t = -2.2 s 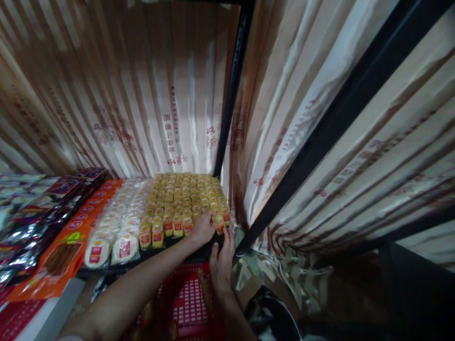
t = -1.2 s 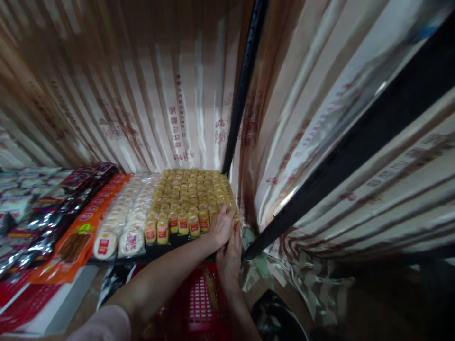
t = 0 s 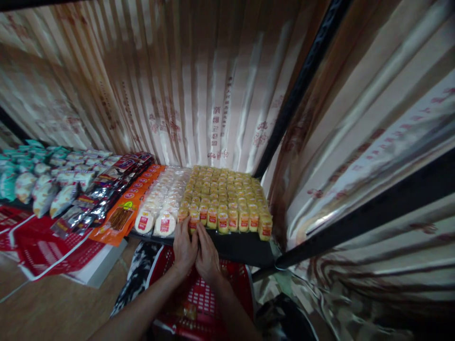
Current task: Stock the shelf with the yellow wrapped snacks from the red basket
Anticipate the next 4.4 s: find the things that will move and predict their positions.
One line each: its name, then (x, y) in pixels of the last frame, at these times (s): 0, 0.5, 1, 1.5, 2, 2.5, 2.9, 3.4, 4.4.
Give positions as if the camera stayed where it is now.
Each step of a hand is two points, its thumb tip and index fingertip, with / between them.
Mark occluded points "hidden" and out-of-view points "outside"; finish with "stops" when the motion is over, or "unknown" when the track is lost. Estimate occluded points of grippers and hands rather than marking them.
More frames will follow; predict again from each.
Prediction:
yellow wrapped snack with red label: (194, 219) (210, 220) (249, 228) (256, 229) stops
yellow wrapped snack with red label: hidden hidden hidden (223, 223) (223, 223) (223, 223) (223, 221) (221, 221) (245, 227)
left hand: (193, 231)/(191, 218) (207, 225)/(202, 213) (244, 230)/(242, 225) (249, 228)/(249, 223) (251, 229)/(251, 228) (227, 226)/(222, 217) (227, 225)/(220, 214) (224, 226)/(218, 214) (248, 233)/(244, 218)
right hand: (199, 244)/(198, 225) (217, 242)/(217, 223) (253, 247)/(252, 229) (258, 247)/(258, 233) (256, 246)/(256, 233) (255, 245)/(256, 231) stops

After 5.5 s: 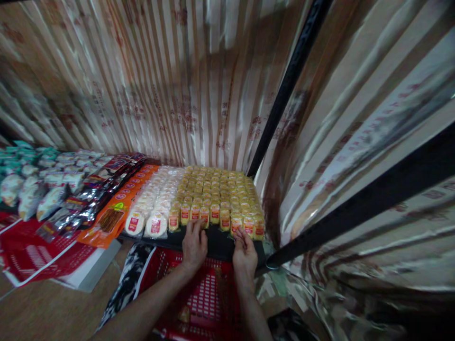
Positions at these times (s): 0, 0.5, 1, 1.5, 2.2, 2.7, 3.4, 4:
yellow wrapped snack with red label: (173, 220) (175, 214) (179, 215) (207, 216) (212, 219) stops
left hand: (201, 231)/(204, 220) (178, 220)/(173, 208) (182, 222)/(175, 208) (219, 223)/(215, 209) (214, 228)/(216, 220) (216, 225)/(217, 215) (220, 231)/(227, 220) (218, 234)/(226, 224)

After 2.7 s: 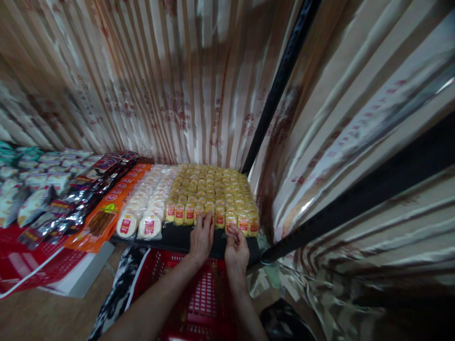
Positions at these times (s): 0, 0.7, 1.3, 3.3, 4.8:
yellow wrapped snack with red label: (208, 217) (210, 216) (209, 216) (218, 220) hidden
left hand: (211, 224)/(212, 213) (215, 229)/(222, 217) (213, 232)/(221, 222) (181, 291)/(183, 289) (213, 225)/(208, 217)
right hand: (231, 235)/(230, 226) (230, 237)/(230, 224) (226, 236)/(225, 226) (180, 284)/(175, 290) (225, 238)/(222, 234)

